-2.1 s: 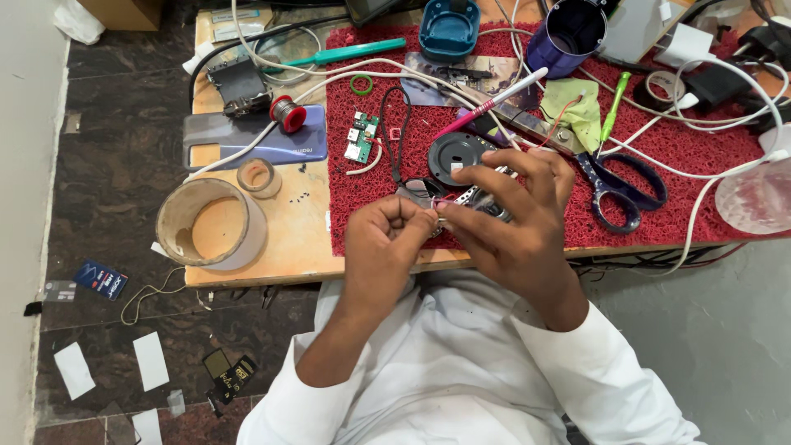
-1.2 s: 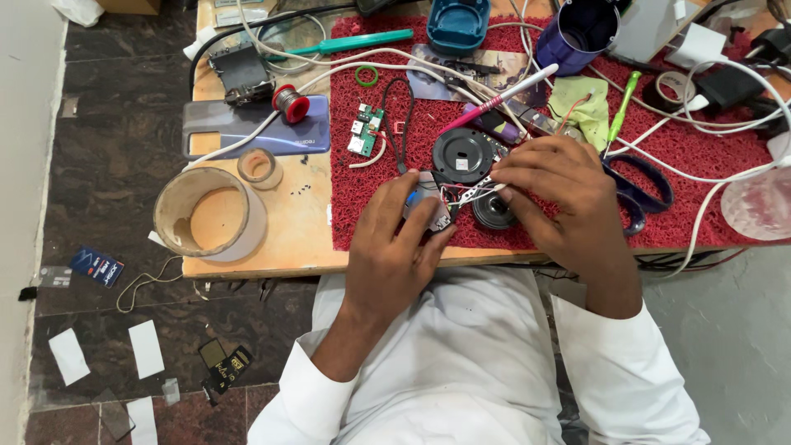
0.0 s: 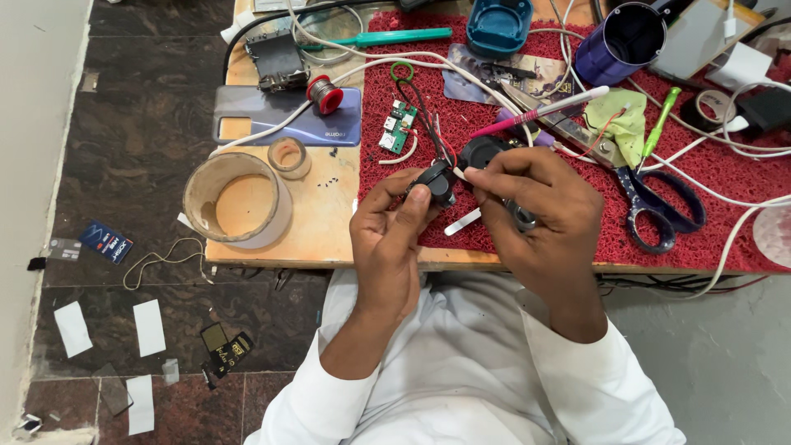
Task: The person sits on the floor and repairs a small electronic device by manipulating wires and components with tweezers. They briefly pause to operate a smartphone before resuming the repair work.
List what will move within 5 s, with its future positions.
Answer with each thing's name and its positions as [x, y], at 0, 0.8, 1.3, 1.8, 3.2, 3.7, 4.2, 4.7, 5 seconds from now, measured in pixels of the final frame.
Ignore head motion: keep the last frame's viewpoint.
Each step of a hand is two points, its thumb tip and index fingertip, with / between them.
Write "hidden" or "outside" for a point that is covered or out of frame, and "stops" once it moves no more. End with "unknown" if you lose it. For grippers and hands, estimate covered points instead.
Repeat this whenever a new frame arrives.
round black speaker base with circuit board and wires: [435, 184] [425, 176] [423, 187] [425, 188] [417, 180] [419, 181] [404, 181] [398, 186] [397, 182]
left hand: [418, 194]/[422, 175] [398, 184]/[408, 174] [411, 194]/[413, 176] [416, 200]/[416, 182] [384, 191]/[398, 184] [386, 194]/[399, 186] [373, 195]/[386, 180] [381, 202]/[383, 178] [381, 199]/[384, 171]
right hand: [483, 192]/[473, 169] [479, 184]/[470, 163] [475, 187]/[471, 167] [463, 194]/[463, 176] [598, 221]/[601, 204] [600, 215]/[597, 208] [594, 216]/[589, 209] [589, 211]/[585, 207] [586, 209]/[582, 204]

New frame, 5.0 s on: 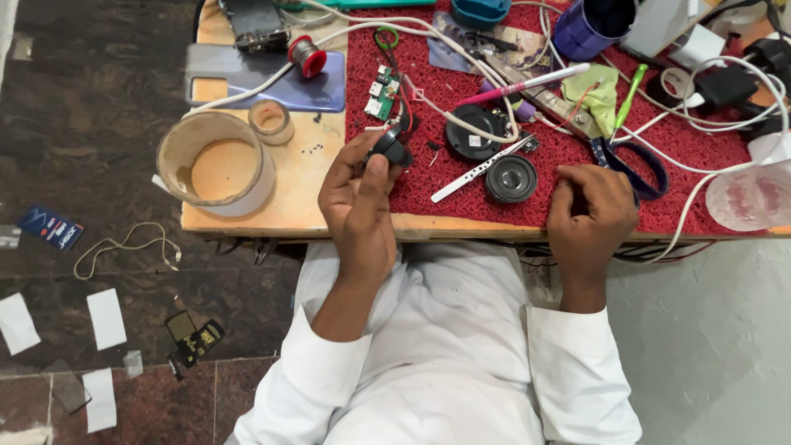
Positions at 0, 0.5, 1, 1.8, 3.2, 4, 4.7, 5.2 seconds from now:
round black speaker base with circuit board and wires: [391, 147] [383, 147] [388, 153] [350, 145] [358, 143] [354, 143] [359, 149] [375, 146]
white cable with stripped wire ends: [492, 79] [492, 79] [492, 79] [492, 79] [492, 79] [469, 56] [459, 46] [466, 52]
left hand: [375, 164]/[376, 137] [374, 169]/[368, 146] [413, 183]/[388, 151] [373, 175]/[344, 147] [389, 171]/[359, 144] [372, 173]/[348, 145] [344, 162]/[346, 143] [355, 155]/[360, 138]
right hand: [566, 180]/[563, 174] [571, 180]/[568, 174] [575, 194]/[567, 178] [577, 163]/[581, 153] [453, 103]/[411, 77] [408, 119]/[409, 129] [440, 100]/[424, 91] [447, 94]/[437, 77]

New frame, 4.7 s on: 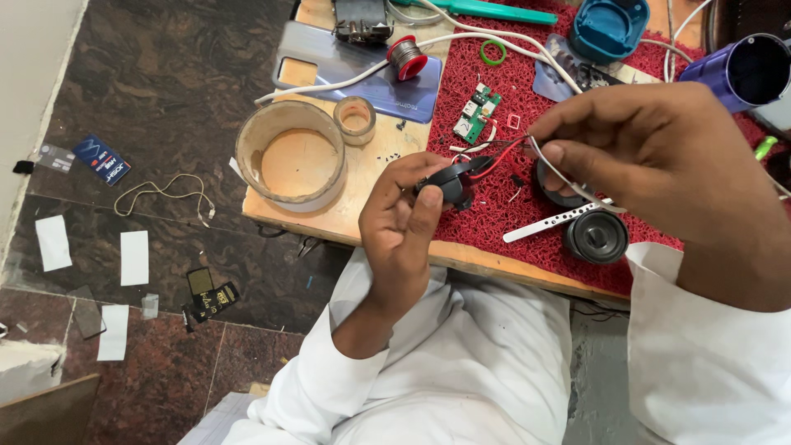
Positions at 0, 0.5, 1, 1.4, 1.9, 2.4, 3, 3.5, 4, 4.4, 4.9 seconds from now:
round black speaker base with circuit board and wires: [452, 183] [469, 183] [472, 191] [478, 201] [476, 201] [474, 198] [474, 199] [479, 200] [492, 202] [509, 205] [514, 202]
white cable with stripped wire ends: [569, 82] [579, 91] [579, 88] [577, 93] [569, 93] [567, 105] [558, 110] [559, 110] [572, 113] [594, 114] [612, 119]
left hand: [434, 193]/[439, 173] [445, 188]/[453, 169] [455, 194]/[462, 179] [445, 187]/[458, 192] [446, 180]/[456, 192] [446, 174]/[461, 191] [455, 176]/[466, 192] [464, 183]/[471, 195] [496, 210]/[482, 189] [513, 233]/[503, 196] [507, 236]/[513, 199]
right hand: [558, 154]/[540, 138] [571, 153]/[565, 131] [585, 157]/[574, 129] [582, 154]/[559, 156] [545, 184]/[539, 157] [521, 173]/[523, 162] [505, 180]/[505, 171] [507, 182]/[507, 174] [531, 201]/[530, 186] [539, 213]/[548, 201] [542, 219]/[553, 209]

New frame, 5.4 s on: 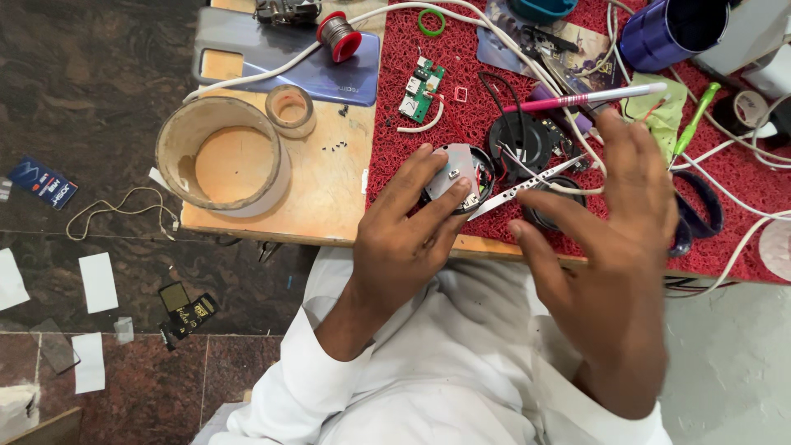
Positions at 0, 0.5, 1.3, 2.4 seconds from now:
right hand: [513, 227]/[523, 191] [485, 184]/[488, 175] [505, 173]/[499, 158] [499, 189]/[500, 176]

